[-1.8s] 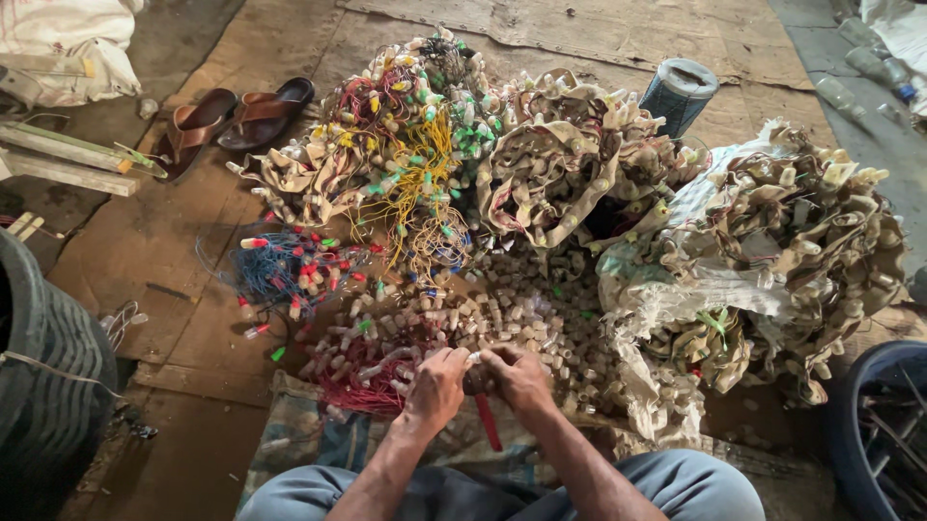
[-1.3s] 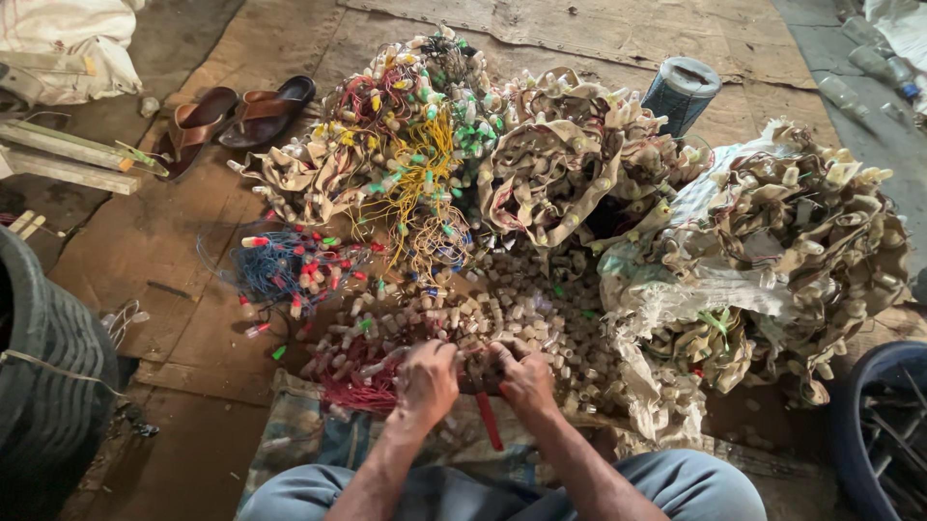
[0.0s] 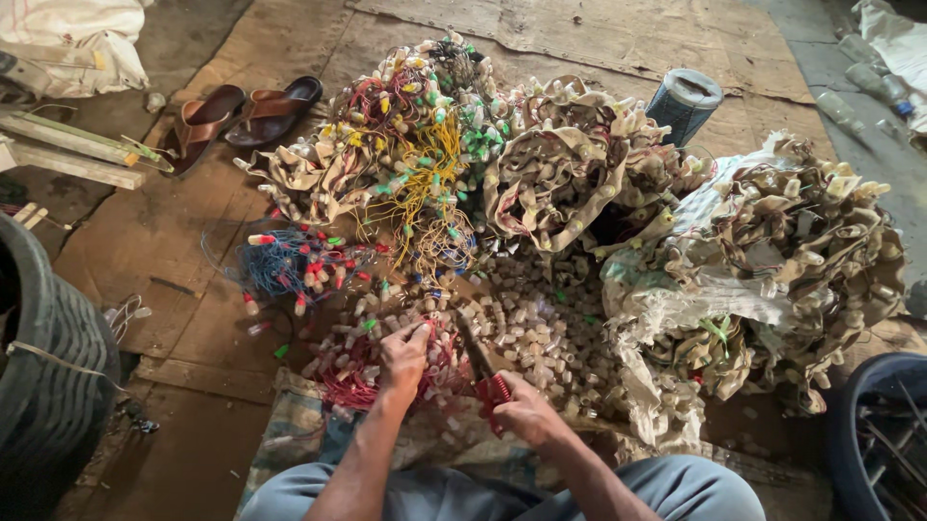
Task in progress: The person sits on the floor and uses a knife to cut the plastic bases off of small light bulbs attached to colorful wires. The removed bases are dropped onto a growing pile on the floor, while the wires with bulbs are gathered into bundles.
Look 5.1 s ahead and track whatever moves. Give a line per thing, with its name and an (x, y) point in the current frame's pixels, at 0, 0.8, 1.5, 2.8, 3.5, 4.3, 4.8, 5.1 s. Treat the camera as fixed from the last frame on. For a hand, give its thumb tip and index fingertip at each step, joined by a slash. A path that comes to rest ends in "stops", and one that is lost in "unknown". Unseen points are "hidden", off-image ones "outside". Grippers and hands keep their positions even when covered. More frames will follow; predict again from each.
red-handled metal snips: (484, 375) (469, 373) (487, 367) (493, 394) (493, 394) (493, 394) (486, 389) (484, 369)
left hand: (426, 326)/(431, 326) (431, 329)/(434, 328) (400, 309)/(400, 307) (463, 363)/(460, 361) (461, 357)/(458, 352) (458, 362)/(456, 344) (447, 348)/(446, 342) (436, 337)/(435, 336)
right hand: (495, 414)/(483, 392) (478, 410)/(473, 393) (483, 389)/(484, 393) (485, 362)/(483, 346) (502, 348)/(505, 326) (482, 347)/(473, 344) (505, 410)/(502, 400) (499, 409)/(486, 396)

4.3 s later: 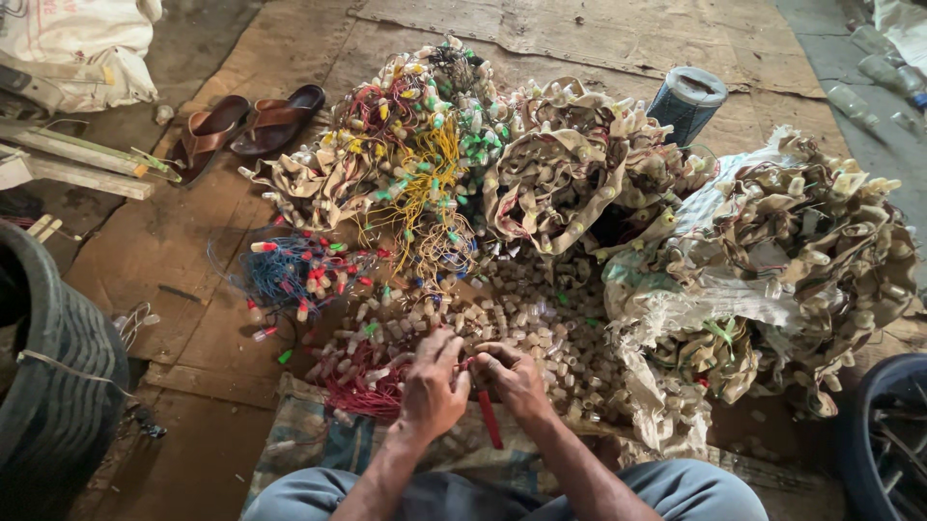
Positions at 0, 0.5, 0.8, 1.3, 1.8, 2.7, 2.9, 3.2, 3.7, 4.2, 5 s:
red-handled metal snips: (487, 405) (487, 394) (484, 374) (469, 377) (473, 379) (463, 376) (491, 356) (490, 371) (484, 394) (480, 418) (480, 418)
left hand: (458, 366)/(455, 349) (447, 352)/(447, 347) (436, 342)/(436, 340) (425, 337)/(425, 337) (420, 345)/(421, 342) (415, 344)/(419, 340) (410, 329)/(401, 319) (398, 333)/(393, 329) (419, 375)/(416, 363) (439, 385)/(445, 368) (443, 378)/(448, 370)
right hand: (482, 352)/(473, 349) (508, 414)/(505, 404) (501, 414)/(488, 400) (494, 424)/(481, 404) (497, 422)/(487, 401) (480, 401)/(479, 395) (494, 381)/(494, 390) (491, 391)/(492, 393) (490, 393)/(496, 378) (458, 376)/(453, 378) (467, 371)/(462, 362)

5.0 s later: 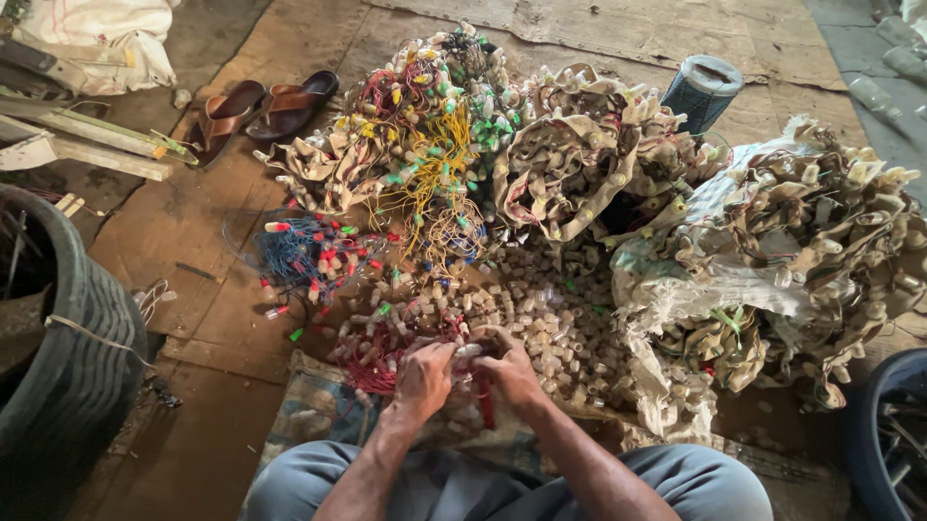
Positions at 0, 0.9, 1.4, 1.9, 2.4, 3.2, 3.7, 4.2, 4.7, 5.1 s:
red-handled metal snips: (484, 394) (484, 394) (484, 394) (489, 370) (496, 349) (474, 369) (491, 343) (495, 375) (500, 396) (500, 396)
left hand: (450, 359)/(454, 351) (453, 356)/(452, 346) (457, 351)/(457, 343) (438, 333)/(439, 326) (434, 327)/(434, 327) (437, 330)/(436, 329) (438, 330)/(436, 315) (471, 388)/(471, 385) (466, 385)/(467, 374) (461, 374)/(463, 374)
right hand: (473, 351)/(469, 343) (473, 348)/(470, 347) (489, 336)/(492, 326) (502, 382)/(511, 377) (514, 398)/(502, 375) (511, 405)/(497, 390) (498, 366)/(495, 370) (500, 382)/(503, 391) (491, 352)/(490, 369) (488, 359)/(484, 353)

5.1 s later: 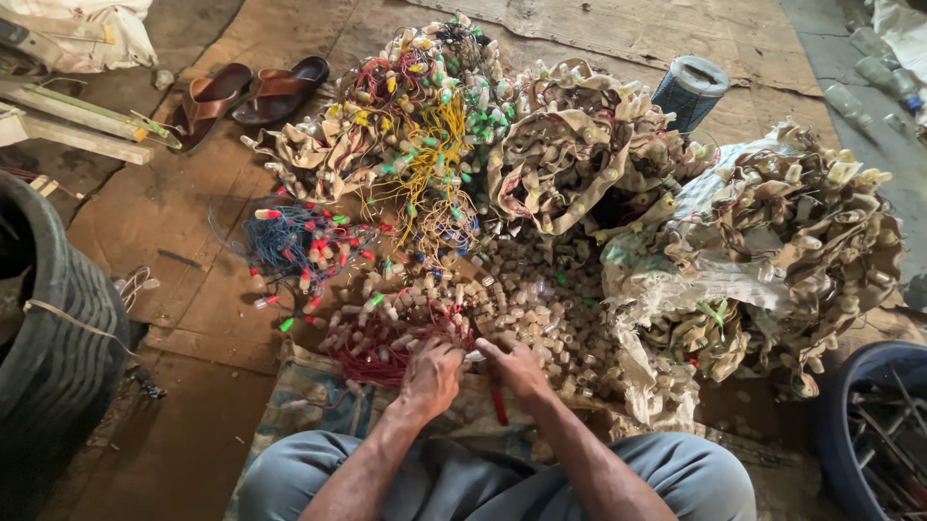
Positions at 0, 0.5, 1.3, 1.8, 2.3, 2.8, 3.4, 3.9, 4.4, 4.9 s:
red-handled metal snips: (497, 388) (497, 388) (497, 388) (487, 373) (489, 349) (479, 364) (480, 362) (490, 331) (494, 343) (503, 377)
left hand: (455, 365)/(457, 365) (462, 362)/(458, 362) (461, 361)/(464, 342) (452, 341)/(450, 338) (442, 329)/(442, 331) (425, 320)/(425, 320) (419, 331)/(424, 326) (426, 322)/(428, 316) (451, 378)/(458, 369) (450, 391)/(453, 381)
right hand: (481, 349)/(477, 344) (505, 336)/(515, 312) (482, 342)/(477, 342) (503, 381)/(512, 386) (490, 361)/(488, 367) (493, 389)/(496, 383) (490, 386)/(497, 377) (492, 360)/(487, 364) (494, 369)/(495, 382) (489, 366)/(497, 356)

